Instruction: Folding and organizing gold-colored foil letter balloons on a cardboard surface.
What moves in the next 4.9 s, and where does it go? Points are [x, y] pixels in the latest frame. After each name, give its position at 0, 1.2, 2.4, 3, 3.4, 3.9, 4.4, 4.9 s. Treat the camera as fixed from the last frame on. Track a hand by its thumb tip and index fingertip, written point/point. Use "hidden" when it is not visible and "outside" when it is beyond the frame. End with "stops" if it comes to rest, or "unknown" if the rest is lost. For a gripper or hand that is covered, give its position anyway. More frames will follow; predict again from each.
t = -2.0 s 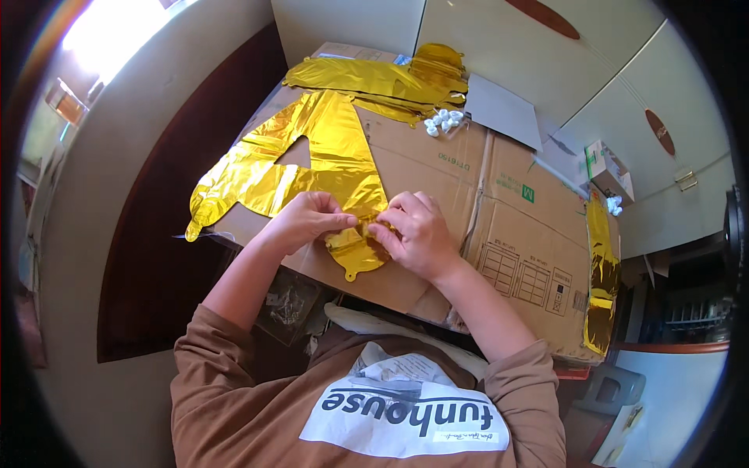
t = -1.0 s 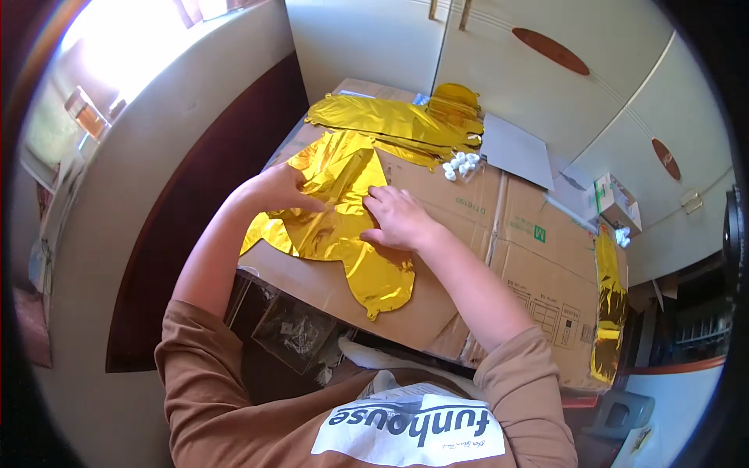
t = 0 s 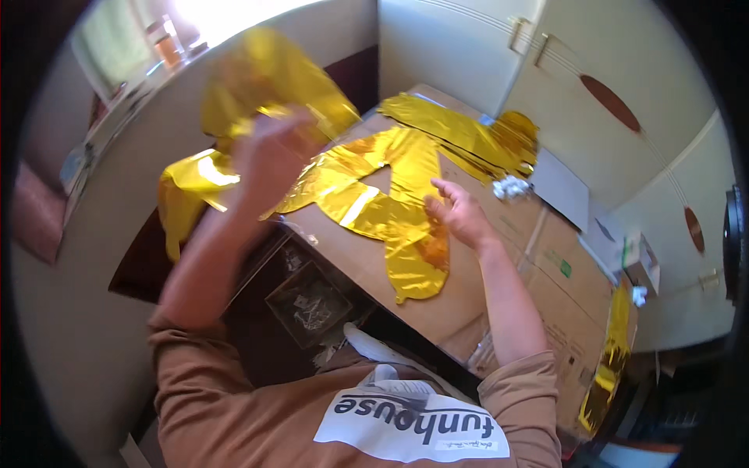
gold foil letter A balloon: [240, 123] [527, 311] [483, 296] stops
long gold foil letter balloon: [609, 357] [609, 357] [600, 345] [632, 408] outside hidden [557, 281] [535, 290]
left hand: [297, 135]/[295, 124] [531, 287]/[546, 274] [595, 304]/[598, 300] [607, 327]/[612, 309] [589, 377]/[601, 356] [602, 376]/[615, 351] [501, 291]/[515, 268] [494, 287]/[510, 263]
right hand: [433, 205]/[437, 183] [564, 323]/[577, 305] [616, 301]/[615, 306] [656, 418]/[660, 402] unknown

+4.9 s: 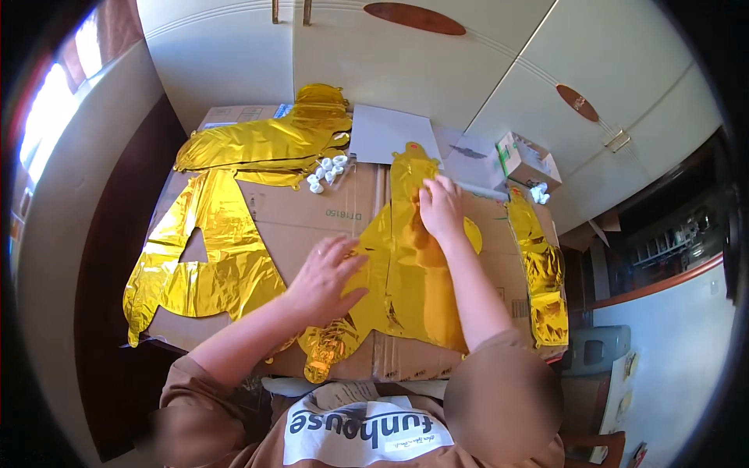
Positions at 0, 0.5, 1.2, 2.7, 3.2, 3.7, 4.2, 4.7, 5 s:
long gold foil letter balloon: [415, 257] [419, 260] [468, 257] stops
curved gold foil letter balloon: [269, 140] [269, 140] [260, 140] [263, 142] [203, 91] [127, 49] [470, 155] [465, 279] [435, 267]
left hand: [361, 287]/[365, 255] [339, 131]/[334, 119] [331, 126]/[321, 133] [321, 112]/[312, 117] [188, 36]/[179, 37] unknown
right hand: [420, 191]/[424, 182] [418, 221]/[428, 206] [386, 155]/[387, 147] [335, 139]/[336, 136] [315, 146]/[325, 128] [304, 98]/[331, 43] [522, 128]/[514, 124] [541, 364]/[541, 354] [476, 343]/[477, 337]

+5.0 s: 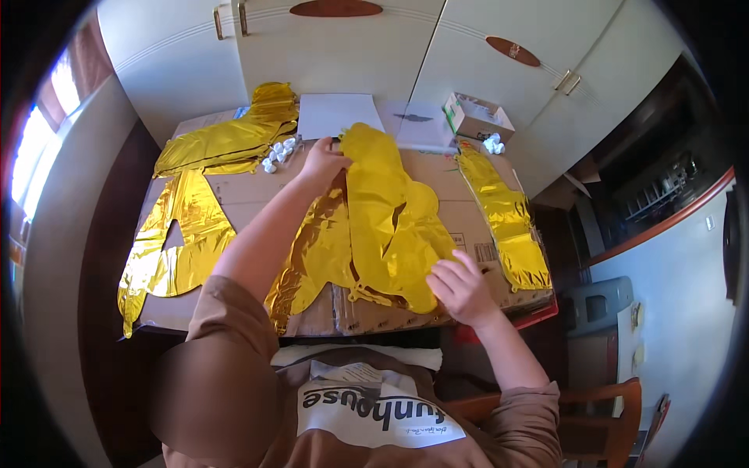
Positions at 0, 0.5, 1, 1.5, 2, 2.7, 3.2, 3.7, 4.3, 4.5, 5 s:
curved gold foil letter balloon: [386, 222] [379, 225] [384, 234] [388, 236] [386, 244] [386, 244] [390, 245] [387, 242] [391, 246] [394, 252] [391, 262]
left hand: [347, 153]/[338, 140] [334, 209]/[332, 193] [357, 236]/[359, 215] [357, 253]/[365, 228] [355, 252]/[360, 228] [355, 253]/[360, 228] [359, 264]/[363, 229] [361, 266]/[363, 230] [371, 254]/[379, 228] [371, 259]/[379, 234] [372, 269]/[380, 245]
right hand: [435, 286]/[433, 279] [418, 291]/[417, 284] [418, 294]/[416, 286] [427, 299]/[423, 282] [437, 319]/[433, 325] [447, 303]/[438, 314] [441, 304]/[443, 307] [428, 287]/[439, 281] [434, 297]/[455, 282] [438, 304]/[456, 291] [433, 313]/[450, 298]

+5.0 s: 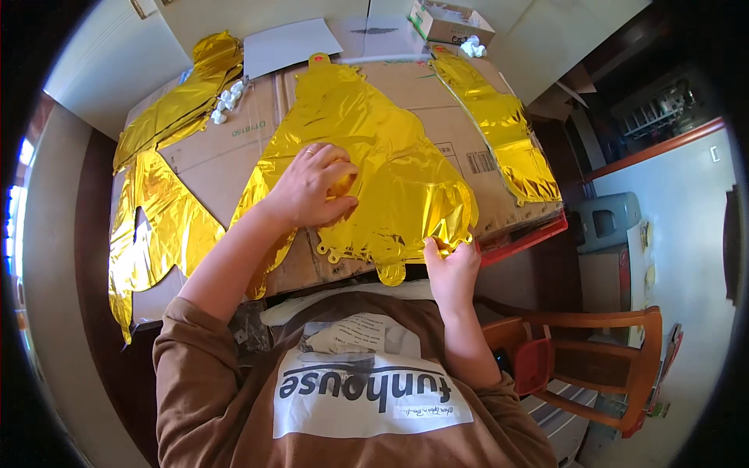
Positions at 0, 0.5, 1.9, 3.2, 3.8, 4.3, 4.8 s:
curved gold foil letter balloon: [372, 187] [373, 191] [366, 195] [363, 207] [364, 214] [360, 207] [364, 191]
left hand: [350, 199]/[354, 170] [350, 206]/[361, 175] [347, 194]/[362, 174] [382, 203]/[393, 188] [382, 202]/[393, 187] [384, 202]/[394, 191] [345, 157]/[346, 140]
right hand: [430, 239]/[448, 220] [425, 242]/[436, 226] [399, 228]/[398, 201] [402, 245]/[398, 213] [418, 263]/[409, 251] [427, 248]/[423, 232] [408, 132]/[426, 126]

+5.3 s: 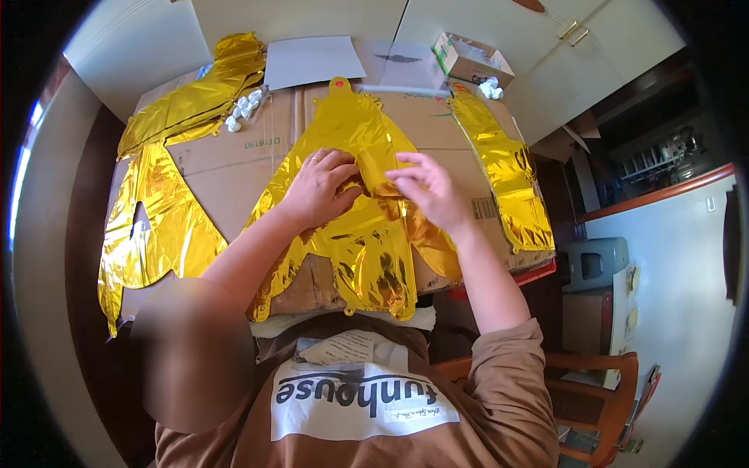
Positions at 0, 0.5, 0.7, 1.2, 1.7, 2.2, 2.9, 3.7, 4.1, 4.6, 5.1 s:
long gold foil letter balloon: [374, 173] [373, 171] [374, 171] [376, 171] [380, 171] [377, 171] [384, 173] [390, 175] [387, 182] [364, 198] [364, 198]
left hand: [356, 191]/[357, 171] [355, 190]/[357, 171] [356, 189]/[359, 171] [351, 184]/[353, 163] [352, 190]/[358, 165] [351, 192]/[356, 167] [382, 156]/[392, 148] [382, 150]/[392, 137] [325, 190]/[331, 165] [307, 226]/[308, 185] [305, 223]/[313, 187]
right hand: [398, 179]/[397, 161] [396, 186]/[392, 166] [397, 186]/[394, 163] [397, 187]/[395, 162] [401, 181]/[399, 159] [402, 184]/[397, 161] [399, 185]/[394, 164] [417, 211]/[406, 197] [412, 201]/[404, 185] [397, 202]/[387, 182] [396, 206]/[385, 186]

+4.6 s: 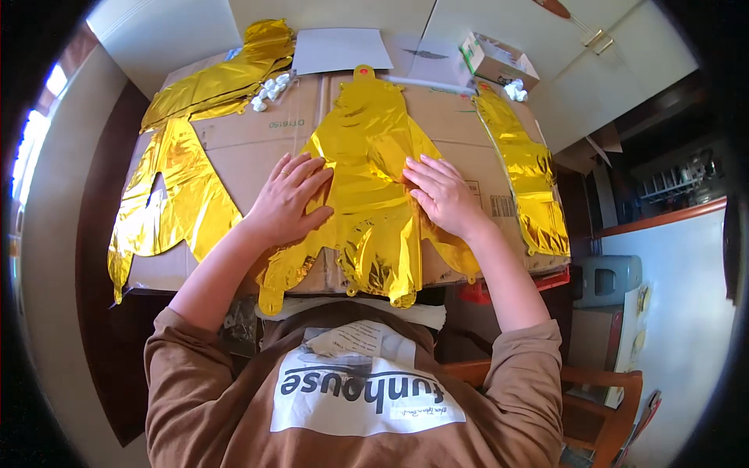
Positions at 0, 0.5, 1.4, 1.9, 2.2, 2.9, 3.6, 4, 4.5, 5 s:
gold foil letter A balloon: [351, 193] [351, 193] [351, 193] [351, 193] [351, 193] [351, 193] [383, 195] [373, 204] [370, 204] [367, 197]
left hand: [324, 209]/[327, 168] [322, 205]/[332, 169] [319, 200]/[330, 164] [357, 187]/[369, 152] [380, 217]/[390, 167] [375, 225]/[386, 175] [376, 225]/[386, 174] [369, 219]/[384, 174] [369, 216]/[381, 173] [364, 210]/[378, 169]
right hand: [415, 193]/[407, 172] [414, 196]/[404, 175] [413, 195]/[402, 174] [410, 196]/[400, 176] [408, 198]/[399, 178] [471, 257]/[492, 244] [468, 259]/[484, 263] [389, 268]/[398, 255] [412, 206]/[420, 180] [401, 211]/[404, 180]

